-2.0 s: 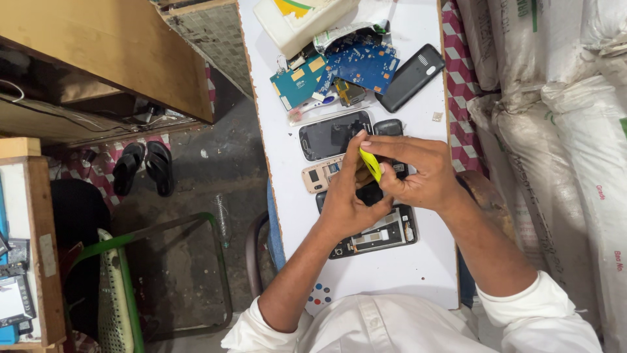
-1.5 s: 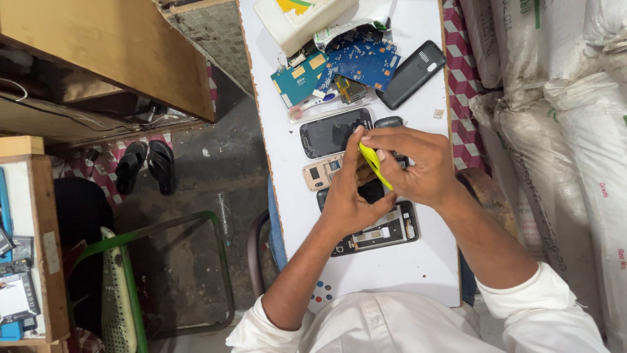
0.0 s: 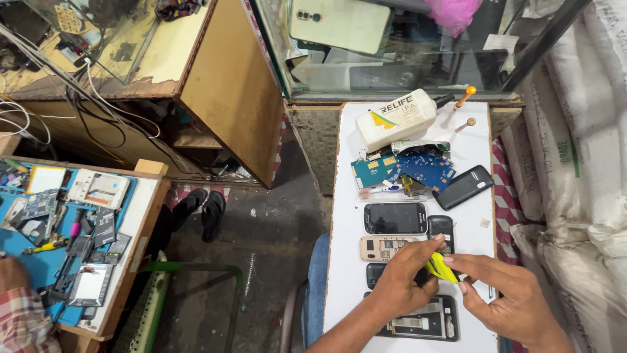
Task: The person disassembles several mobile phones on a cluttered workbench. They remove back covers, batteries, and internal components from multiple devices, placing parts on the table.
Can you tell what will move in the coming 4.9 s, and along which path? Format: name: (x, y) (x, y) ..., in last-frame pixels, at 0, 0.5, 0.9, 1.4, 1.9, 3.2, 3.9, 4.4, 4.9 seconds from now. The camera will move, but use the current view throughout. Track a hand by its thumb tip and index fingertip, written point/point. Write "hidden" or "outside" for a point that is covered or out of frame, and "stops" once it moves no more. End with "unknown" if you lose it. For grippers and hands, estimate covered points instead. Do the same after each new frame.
yellow phone housing: (442, 269) (445, 270) (449, 272) (449, 274) (458, 274) (408, 255) (407, 259) (408, 259) (395, 251)
left hand: (432, 281)/(443, 237) (434, 281)/(445, 237) (431, 279)/(450, 243) (430, 281)/(451, 247) (434, 281)/(459, 252) (423, 273)/(382, 219) (422, 283)/(386, 224) (425, 287)/(387, 227) (410, 271)/(375, 220)
right hand: (464, 285)/(453, 260) (471, 286)/(457, 262) (474, 285)/(459, 259) (471, 284)/(456, 260) (478, 284)/(467, 259) (435, 281)/(432, 262) (437, 284)/(430, 265) (436, 284)/(430, 267) (427, 278)/(419, 259)

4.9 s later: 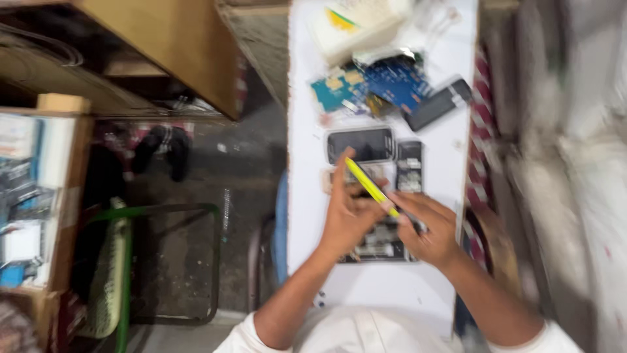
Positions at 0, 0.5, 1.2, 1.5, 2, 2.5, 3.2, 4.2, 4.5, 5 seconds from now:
yellow phone housing: (370, 186) (367, 187) (370, 187) (377, 193) (394, 199) (393, 201) (391, 204) (389, 202) stops
black phone front with screen and keypad board: hidden (375, 188) (376, 187) hidden hidden hidden hidden hidden hidden (398, 194)
left hand: (386, 206)/(349, 154) (380, 200)/(350, 153) (386, 209)/(353, 152) (395, 216)/(370, 160) (402, 225)/(382, 166) (404, 235)/(378, 170) (405, 241)/(379, 174) (404, 239)/(379, 169) (405, 239)/(376, 171) (400, 235)/(368, 160)
right hand: (404, 213)/(396, 194) (393, 213)/(388, 194) (398, 216)/(393, 200) (409, 228)/(404, 207) (418, 216)/(414, 199) (412, 217)/(411, 200) (402, 203)/(400, 180) (398, 190)/(400, 178) (399, 183)/(399, 174) (410, 220)/(410, 195)

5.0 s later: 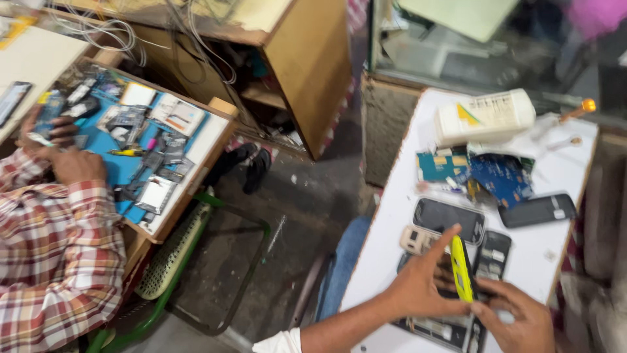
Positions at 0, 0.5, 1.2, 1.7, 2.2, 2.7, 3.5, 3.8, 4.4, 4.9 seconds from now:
yellow phone housing: (461, 269) (450, 259) (449, 259) (436, 245) (442, 252) (434, 245) (434, 252) (428, 245) (437, 261) (441, 261)
black phone front with screen and keypad board: (469, 267) (456, 259) (466, 250) (469, 255) (477, 251) (467, 250) (464, 248) (462, 248) (454, 256) (467, 260)
left hand: (468, 305)/(452, 224) (463, 299)/(448, 219) (459, 299)/(446, 219) (451, 272)/(437, 212) (469, 271)/(447, 224) (459, 264)/(441, 227) (457, 274)/(443, 234) (449, 254)/(435, 227) (453, 261)/(457, 231) (462, 269)/(459, 238)
right hand: (472, 299)/(477, 275) (465, 286)/(471, 271) (488, 272)/(490, 262) (498, 273)/(491, 262) (499, 279)/(497, 266) (463, 289)/(485, 253) (463, 285)/(480, 254) (467, 286)/(478, 254) (466, 297)/(465, 262) (456, 308)/(485, 280)

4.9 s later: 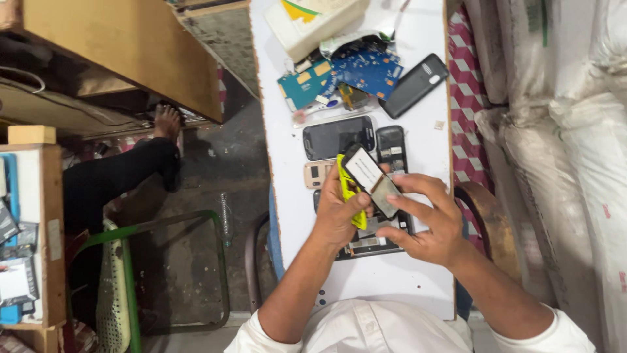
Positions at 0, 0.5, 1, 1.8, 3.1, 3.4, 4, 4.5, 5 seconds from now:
yellow phone housing: (350, 192) (351, 194) (351, 193) (348, 206) (349, 208) (349, 202) (348, 205) (351, 199) (352, 200)
left hand: (367, 194)/(362, 157) (370, 197)/(366, 159) (366, 198)/(363, 159) (354, 195)/(354, 163) (358, 201)/(359, 164) (362, 203)/(361, 163) (354, 196)/(360, 167) (368, 208)/(365, 165) (370, 207)/(366, 165)
right hand: (378, 232)/(390, 194) (375, 220)/(383, 199) (371, 228)/(379, 201) (395, 209)/(391, 211) (385, 213)/(391, 193) (384, 207)/(386, 188) (402, 208)/(397, 177) (393, 200)/(390, 199) (393, 201)/(384, 196)

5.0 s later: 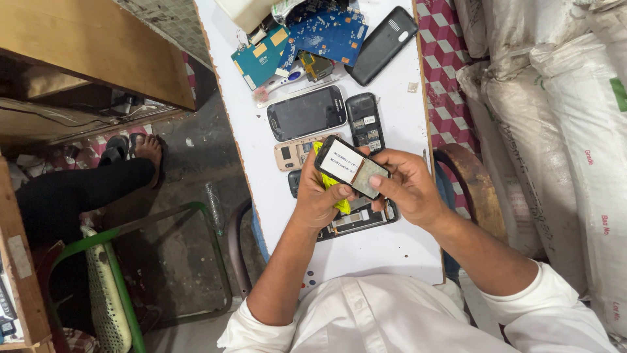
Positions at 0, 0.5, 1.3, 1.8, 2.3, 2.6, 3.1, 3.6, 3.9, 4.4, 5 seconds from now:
yellow phone housing: (330, 181) (331, 183) (330, 183) (328, 184) (330, 186) (331, 185) (342, 176) (359, 184) (359, 186) (349, 185) (340, 191)
black phone front with screen and keypad board: (353, 168) (350, 166) (350, 166) (345, 165) (349, 169) (354, 172) (371, 173) (399, 164) (400, 165) (385, 164) (381, 162)
left hand: (348, 187)/(341, 142) (346, 184)/(338, 143) (347, 185)/(337, 147) (343, 183)/(335, 148) (348, 189)/(337, 147) (355, 195)/(341, 144) (369, 194)/(353, 145) (381, 196)/(372, 159) (381, 200)/(372, 161) (369, 191)/(361, 159) (360, 193)/(354, 159)
right hand: (373, 176)/(365, 173) (372, 180)/(355, 167) (369, 184)/(357, 153) (385, 171)/(362, 157) (379, 171)/(360, 164) (379, 169)/(363, 162) (395, 169)/(384, 160) (414, 162)/(403, 158) (414, 160)/(408, 163) (417, 166)/(400, 154) (416, 171)/(400, 151)

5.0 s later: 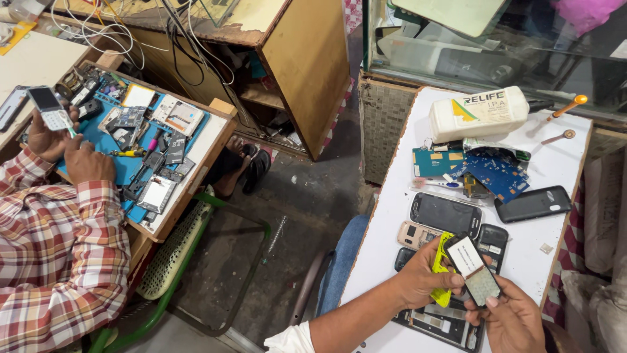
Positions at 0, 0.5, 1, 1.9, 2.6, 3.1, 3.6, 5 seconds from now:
yellow phone housing: (442, 268) (447, 269) (431, 249) (440, 254) (438, 252) (458, 257) (455, 266) (461, 268)
black phone front with screen and keypad board: (474, 271) (479, 276) (494, 264) (445, 248) (447, 254) (444, 265) (442, 274) (445, 269)
left hand: (462, 278)/(464, 252) (465, 280)/(469, 255) (445, 260)/(435, 213) (445, 279)/(432, 211) (445, 276)/(440, 216) (456, 267)/(443, 213) (453, 260)/(462, 231) (456, 266)/(452, 228)
right hand: (493, 301)/(484, 275) (511, 292)/(485, 271) (516, 291)/(485, 265) (449, 281)/(460, 256) (439, 286)/(453, 255) (475, 287)/(455, 257) (472, 291)/(453, 269) (458, 301)/(470, 286)

